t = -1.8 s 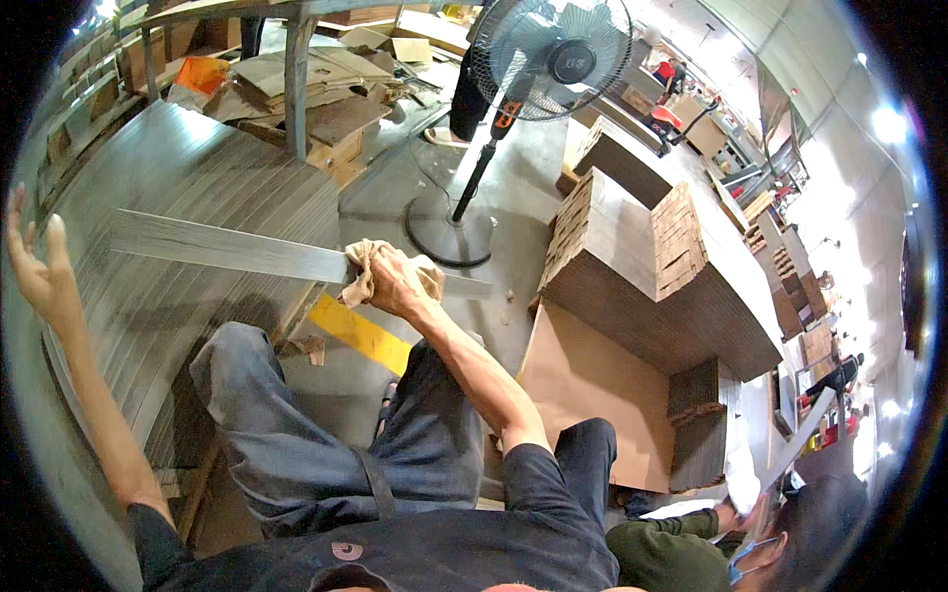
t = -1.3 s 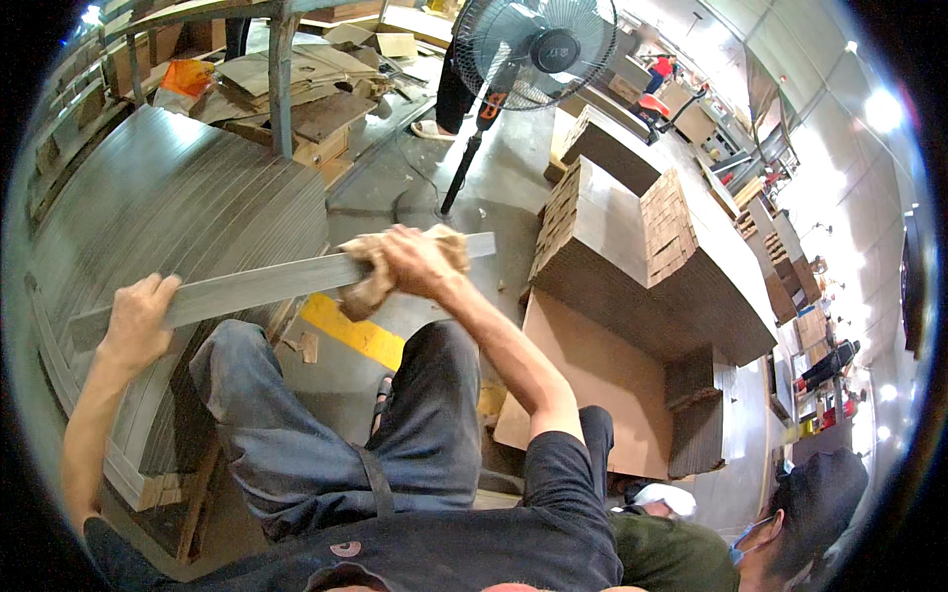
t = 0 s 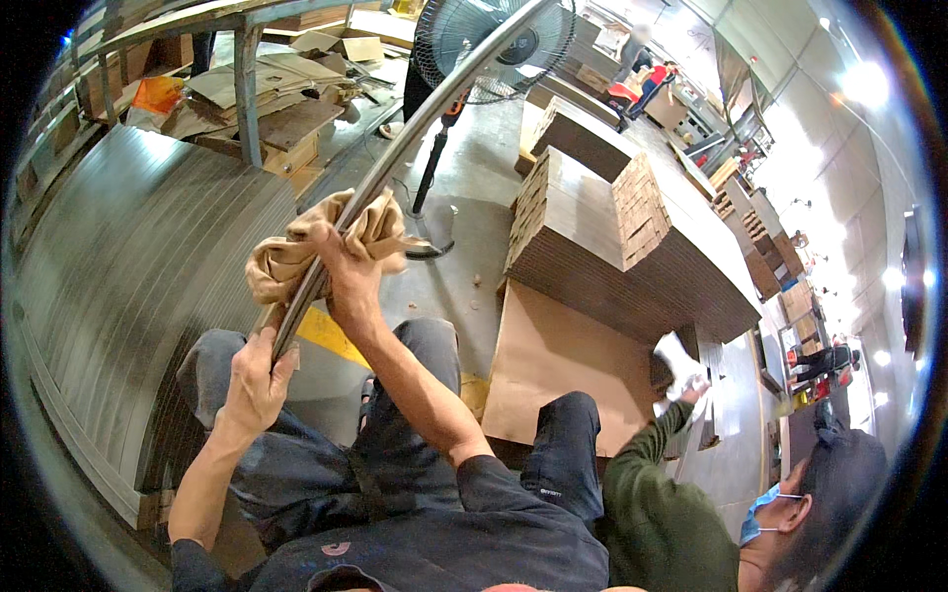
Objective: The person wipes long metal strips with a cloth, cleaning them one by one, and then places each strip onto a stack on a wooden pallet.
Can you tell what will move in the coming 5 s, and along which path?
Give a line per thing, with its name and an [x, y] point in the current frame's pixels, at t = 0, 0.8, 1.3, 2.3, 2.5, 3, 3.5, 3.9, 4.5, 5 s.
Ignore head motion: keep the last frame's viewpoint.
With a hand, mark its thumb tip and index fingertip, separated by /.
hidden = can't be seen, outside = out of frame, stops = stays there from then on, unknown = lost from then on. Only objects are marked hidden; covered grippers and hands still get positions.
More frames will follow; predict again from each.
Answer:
tan wiping cloth: [318, 249] [182, 285] [181, 270] [167, 284] [165, 285] [150, 298] [180, 270] [127, 313] [156, 325] [123, 289]
long gray strip: [393, 155] [102, 181] hidden [46, 399] [46, 397] [45, 389] hidden hidden hidden hidden
left hand: [292, 356]/[280, 326] [213, 361]/[147, 333] unknown
right hand: [328, 220]/[357, 202] [185, 255]/[198, 211] [186, 265]/[188, 250] [186, 286]/[187, 272] [186, 283]/[182, 268] [168, 303]/[169, 287] [163, 293]/[170, 278] [118, 320]/[122, 314] [215, 362]/[214, 343] [356, 286]/[353, 277]

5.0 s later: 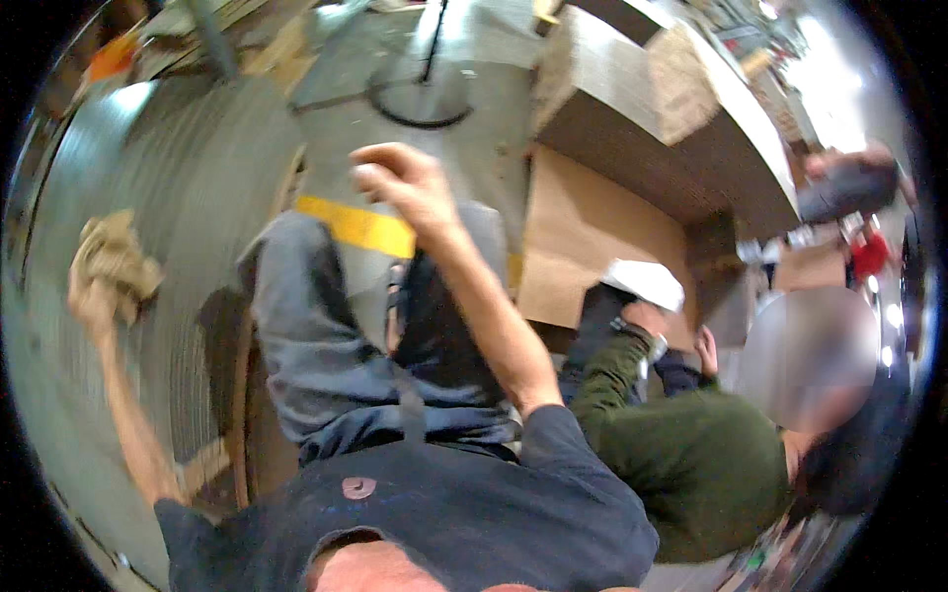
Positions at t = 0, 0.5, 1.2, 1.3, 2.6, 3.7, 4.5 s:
tan wiping cloth: [118, 263] [162, 245] [169, 237] stops
left hand: [101, 269]/[95, 235] [145, 253]/[143, 228] [167, 230]/[156, 200] [174, 225]/[164, 195] [339, 176]/[345, 156] stops
right hand: [363, 173]/[360, 163] [397, 182]/[397, 173] [398, 187]/[400, 178] [398, 185]/[400, 177] [425, 186]/[427, 176] [470, 134]/[474, 120] [432, 168]/[439, 151]

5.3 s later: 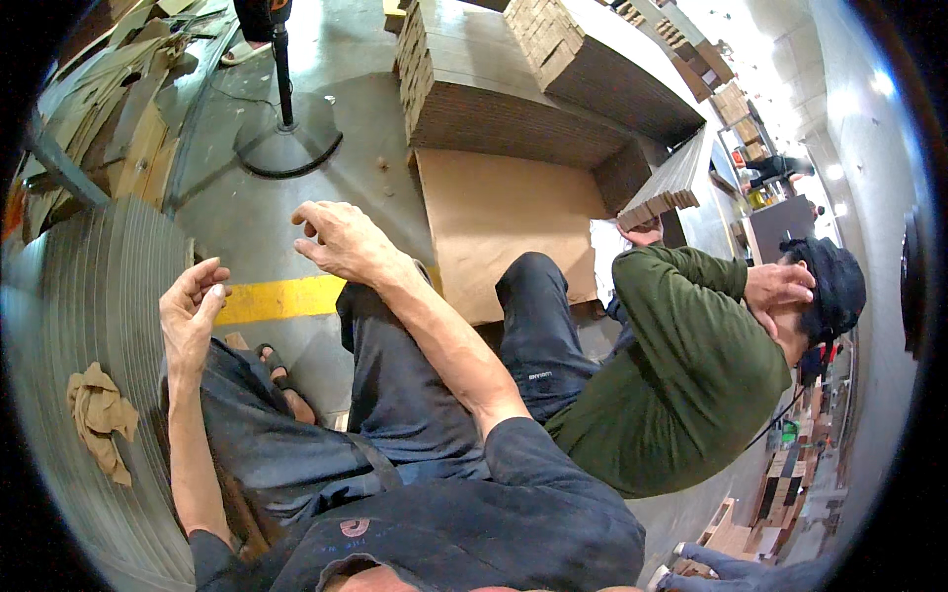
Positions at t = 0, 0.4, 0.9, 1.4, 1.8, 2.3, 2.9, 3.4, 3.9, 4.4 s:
left hand: [217, 288]/[216, 259] [119, 288]/[71, 158] [189, 202]/[240, 145] [102, 373]/[44, 281] outside outside [231, 281]/[233, 209] [204, 254]/[204, 232] [198, 265]/[198, 242] [193, 267]/[194, 246]
right hand: [302, 244]/[302, 224] [311, 249]/[310, 229] [313, 252]/[315, 233] [313, 257]/[313, 236] [311, 259]/[309, 239] [308, 251]/[306, 233] [294, 252]/[293, 234] [259, 269]/[258, 250] [250, 273]/[250, 254] [244, 276]/[245, 258]

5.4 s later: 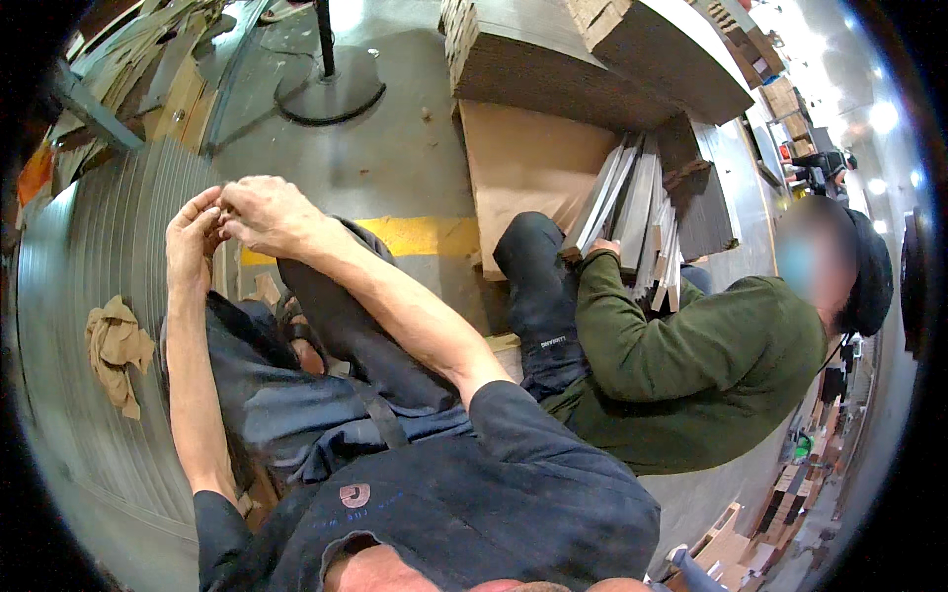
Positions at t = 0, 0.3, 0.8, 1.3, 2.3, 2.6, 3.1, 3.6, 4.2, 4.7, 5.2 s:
tan wiping cloth: [117, 346] [117, 346] [117, 346] [117, 346] [117, 346] [123, 342] [118, 255] [256, 203] [221, 229] [211, 189] [199, 69]
long gray strip: hidden hidden hidden hidden hidden hidden [541, 148] [541, 148] [558, 152] [473, 47] [280, 113]
left hand: [215, 207]/[218, 189] [227, 199]/[230, 182] [236, 200]/[242, 180] [247, 194]/[255, 175] [176, 385]/[165, 368] [123, 344]/[96, 341] [97, 280]/[86, 253] [222, 215]/[232, 162] [195, 246]/[190, 197] [172, 196]/[159, 166] [235, 71]/[234, 54]
right hand: [229, 226]/[234, 209] [328, 188]/[328, 173] [419, 243]/[419, 233] [412, 248]/[413, 240] [406, 262]/[403, 258] [405, 262]/[403, 257] [411, 261]/[410, 257] [454, 160]/[459, 151] [513, 152]/[507, 136] [343, 21]/outside unknown

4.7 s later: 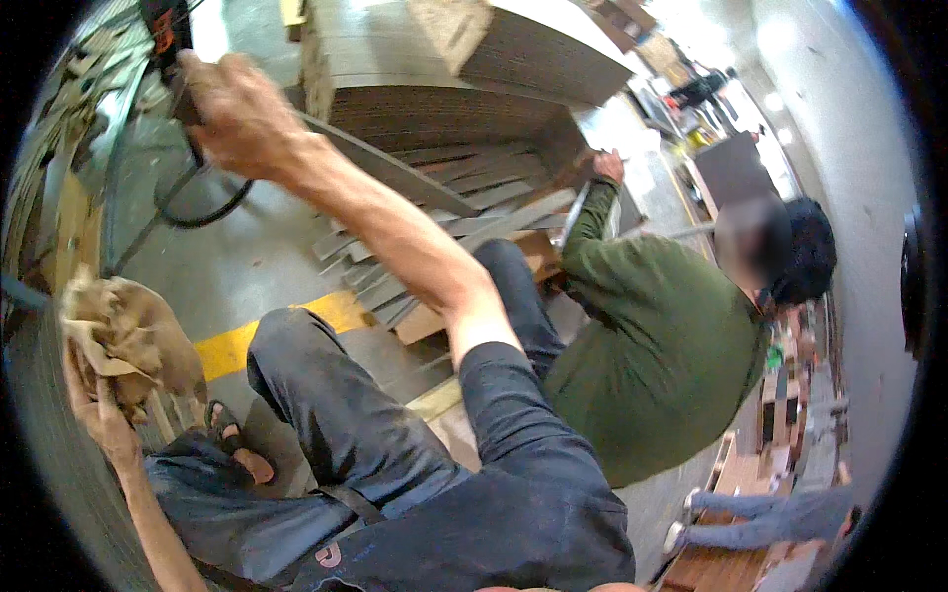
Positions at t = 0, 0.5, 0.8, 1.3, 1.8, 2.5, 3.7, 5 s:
tan wiping cloth: [130, 340] [79, 217] [23, 242] hidden [72, 331] [210, 351] [148, 320] [240, 385]
long gray strip: [355, 152] [168, 280] [68, 414] hidden [39, 406] [144, 390] [75, 310] [142, 163]
left hand: [98, 359]/[75, 327] [115, 211]/[109, 188] unknown

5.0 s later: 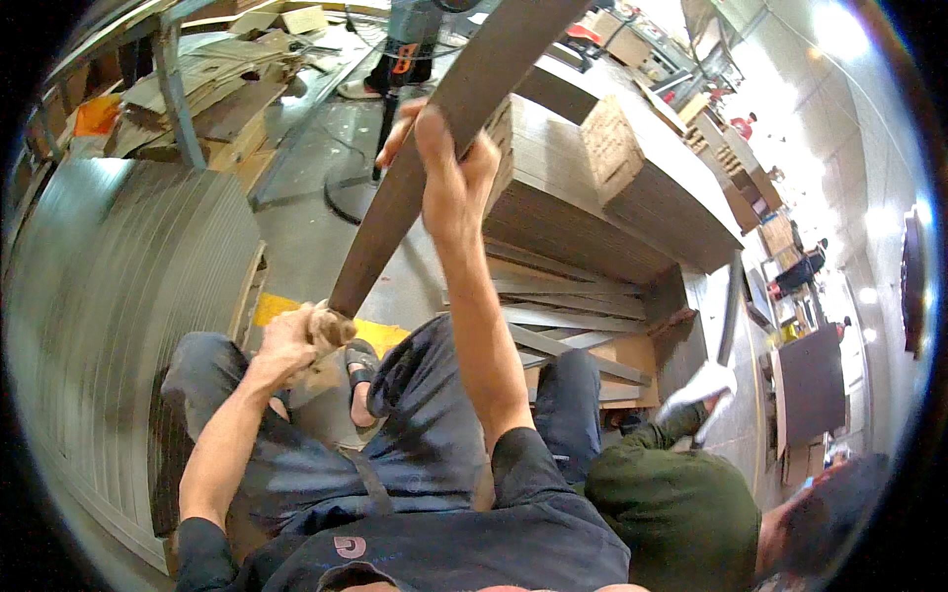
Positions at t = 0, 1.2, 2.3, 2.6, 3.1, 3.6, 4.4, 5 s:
tan wiping cloth: [326, 333] [330, 318] [170, 311] [231, 298] [296, 271] [298, 276] [314, 262] [308, 304]
long gray strip: [441, 130] [247, 183] [77, 379] hidden hidden hidden [59, 470] hidden
left hand: [331, 333]/[322, 311] [302, 316]/[238, 257] [198, 482]/[150, 460] [93, 519]/[81, 507] unknown
right hand: [424, 122]/[400, 121] [318, 362]/[308, 288] [106, 282]/[119, 205] [186, 248]/[194, 212] [266, 248]/[273, 242] [280, 269]/[276, 254] [306, 276]/[304, 274] [293, 271]/[304, 261]

